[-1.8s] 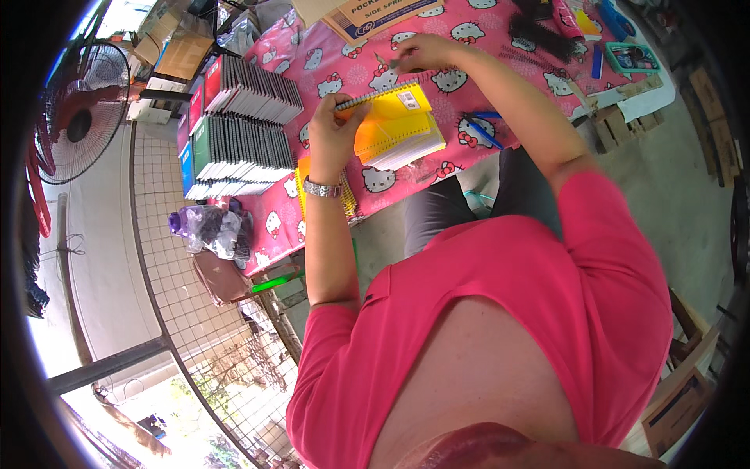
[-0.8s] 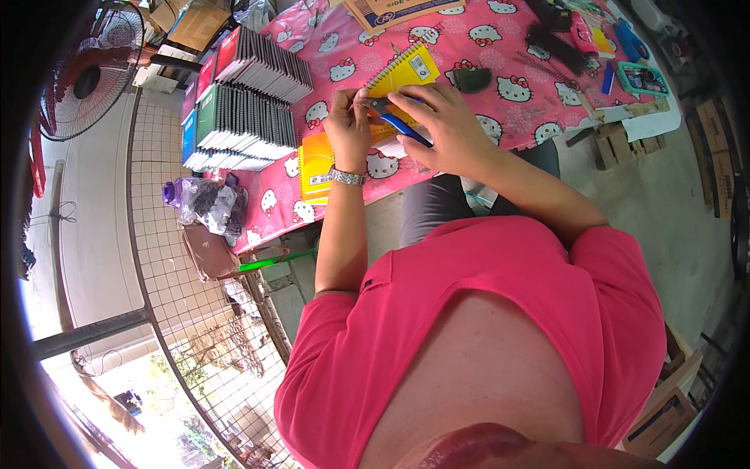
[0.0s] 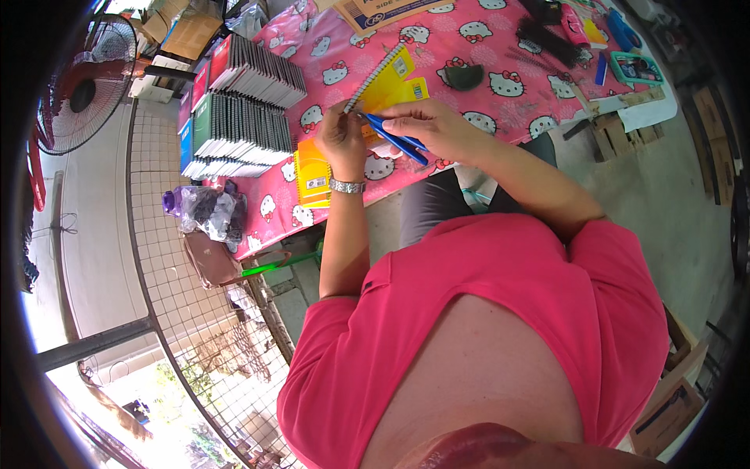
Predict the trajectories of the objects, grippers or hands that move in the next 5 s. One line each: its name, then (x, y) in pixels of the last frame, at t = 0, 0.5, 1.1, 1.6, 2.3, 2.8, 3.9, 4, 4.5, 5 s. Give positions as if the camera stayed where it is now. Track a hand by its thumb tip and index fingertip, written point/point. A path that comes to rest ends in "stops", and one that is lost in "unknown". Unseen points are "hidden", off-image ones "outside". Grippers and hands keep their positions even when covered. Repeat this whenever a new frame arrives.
blue-handled pliers: (393, 135) (482, 126) stops
dark green rubber pad: (462, 76) (462, 76) (462, 76) hidden hidden (445, 74) (419, 69) (406, 73) (401, 58) (383, 68)
yellow pocket notebook: (384, 82) (310, 164) stops
yellow pocket notebook: (408, 94) (408, 94) (408, 94) (382, 82) (384, 83) (393, 92) (409, 92) (403, 93) (398, 91) (388, 97)
black spiral coil: hidden hidden hidden (430, 66) (427, 74) hidden (412, 87) (404, 88) (405, 81) (400, 85)
left hand: (353, 109)/(350, 102) (298, 180)/(288, 179) (406, 128)/(410, 116) (418, 77)/(398, 70) (420, 85)/(408, 72) (387, 88)/(386, 84) (414, 100)/(389, 83) (412, 99)/(386, 83) (383, 92)/(375, 81) (371, 94)/(364, 85)
right hand: (390, 139)/(380, 119) (487, 104)/(489, 90) (536, 39)/(528, 30) (440, 69)/(427, 56) (432, 77)/(421, 61) (434, 73)/(446, 54) (426, 67)/(395, 59) (419, 80)/(394, 70) (414, 63)/(384, 59) (396, 68)/(373, 66)

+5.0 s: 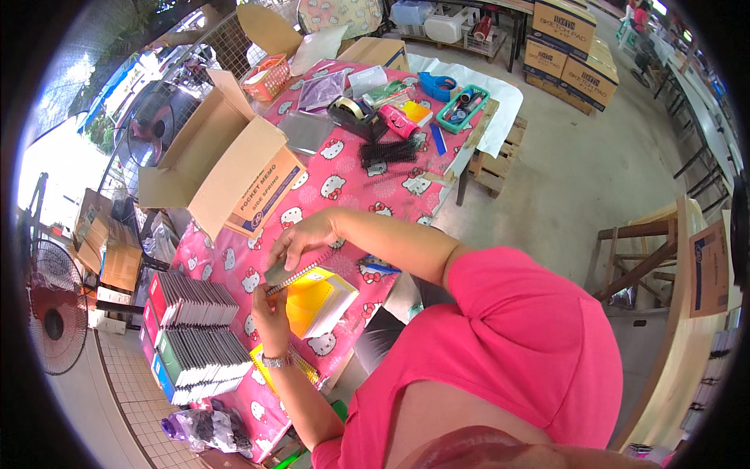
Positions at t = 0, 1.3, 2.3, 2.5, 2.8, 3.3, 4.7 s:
blue-handled pliers: (376, 266) (305, 304) (379, 260) stops
dark green rubber pad: (278, 273) (342, 228) (342, 228) (342, 228) (342, 228) (342, 228) hidden
yellow pocket notebook: (295, 290) (296, 264) (274, 346) (274, 346) (294, 326) (336, 351) (268, 368)
yellow pocket notebook: (311, 303) (311, 303) (312, 287) (311, 291) stops
black spiral coil: (299, 274) (285, 259) (285, 337) hidden hidden hidden hidden
black spiral coil: hidden hidden hidden hidden hidden (395, 178) (333, 248)
left hand: (282, 292)/(274, 287) (284, 293)/(277, 287) (331, 306)/(324, 295) (274, 316)/(262, 312) (323, 332)/(309, 327) (353, 362)/(345, 363) (301, 302)/(297, 290)
right hand: (287, 267)/(272, 270) (320, 315)/(306, 304) (392, 168)/(391, 163) (390, 156)/(386, 150) (374, 169)/(373, 160) (389, 181)/(385, 170) (329, 258)/(317, 252)

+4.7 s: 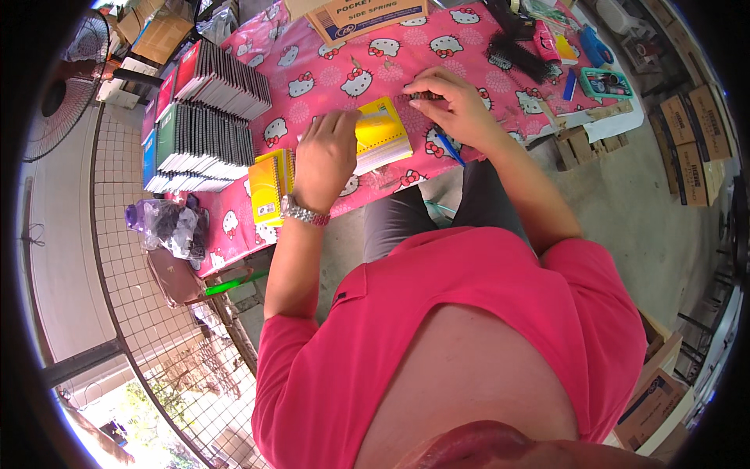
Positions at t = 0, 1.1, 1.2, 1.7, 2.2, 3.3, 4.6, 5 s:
dark green rubber pad: hidden hidden hidden hidden hidden (419, 82) (463, 79) (441, 78)
yellow pocket notebook: (357, 123) (349, 128) (360, 118) (341, 127) (338, 125) (359, 120) stops
black spiral coil: (427, 96) (407, 123) (424, 121) hidden hidden hidden hidden hidden
left hand: (353, 132)/(357, 116) (380, 128)/(375, 117) (379, 127)/(375, 119) (368, 125)/(367, 120) (360, 120)/(359, 113) (382, 120)/(358, 108) (351, 107)/(350, 100) (360, 109)/(358, 99)
right hand: (414, 103)/(406, 90) (402, 90)/(391, 78) (410, 81)/(406, 62) (416, 97)/(413, 64) (421, 78)/(427, 52) (412, 107)/(399, 94) (364, 110)/(369, 96) (380, 56)/(381, 56)

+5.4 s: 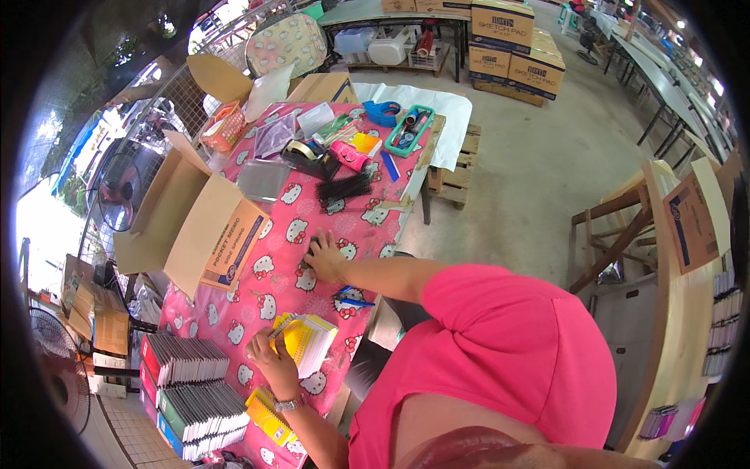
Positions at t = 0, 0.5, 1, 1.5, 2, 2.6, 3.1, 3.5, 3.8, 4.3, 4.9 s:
blue-handled pliers: (349, 298) (349, 298) (349, 298) (349, 298) (336, 288) (269, 377) (285, 330) (303, 341) stops
dark green rubber pad: (306, 264) (286, 309) (260, 318) (296, 257) (308, 275) stops
yellow pocket notebook: (282, 335) (287, 336) (281, 328) (274, 321) (273, 333) (275, 327) (238, 395) (260, 418) stops
yellow pocket notebook: hidden hidden (282, 354) (282, 354) (282, 354) (282, 354) (282, 354) (282, 354) (273, 352) (261, 355) (260, 356)
black spiral coil: hidden (292, 324) (284, 320) (267, 309) (264, 320) (266, 320) (252, 387) (267, 410) stops
black spiral coil: hidden hidden hidden hidden hidden hidden hidden hidden (343, 199) (302, 289) (296, 300)
left hand: (280, 332)/(271, 328) (286, 335)/(274, 330) (281, 331)/(267, 325) (268, 324)/(260, 322) (268, 334)/(259, 333) (271, 344)/(265, 338) (249, 412)/(243, 411) (273, 429)/(267, 431) (299, 354)/(285, 348) (284, 338)/(278, 326) (285, 327)/(275, 321)
right hand: (314, 274)/(310, 253) (278, 313)/(280, 317) (264, 301)/(268, 312) (301, 273)/(299, 254) (350, 293)/(336, 270) (303, 356)/(274, 339) (321, 309)/(303, 288) (347, 207)/(345, 196) (355, 201)/(349, 197) (304, 293)/(289, 289) (301, 306)/(287, 306)

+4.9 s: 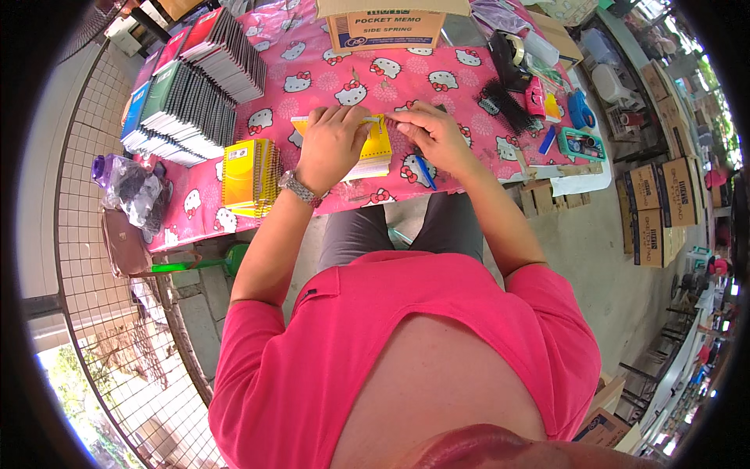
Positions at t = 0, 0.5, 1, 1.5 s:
dark green rubber pad: (432, 118) (432, 118) (411, 119) (402, 108)
yellow pocket notebook: (337, 123) (343, 126) (341, 124) (354, 125)
black spiral coil: (404, 121) (399, 131) (377, 132) (397, 134)
left hand: (367, 127)/(366, 113) (370, 136)/(373, 117) (360, 134)/(347, 119) (377, 141)/(365, 122)
right hand: (400, 129)/(390, 115) (394, 136)/(386, 109) (404, 127)/(404, 114) (413, 117)/(389, 113)

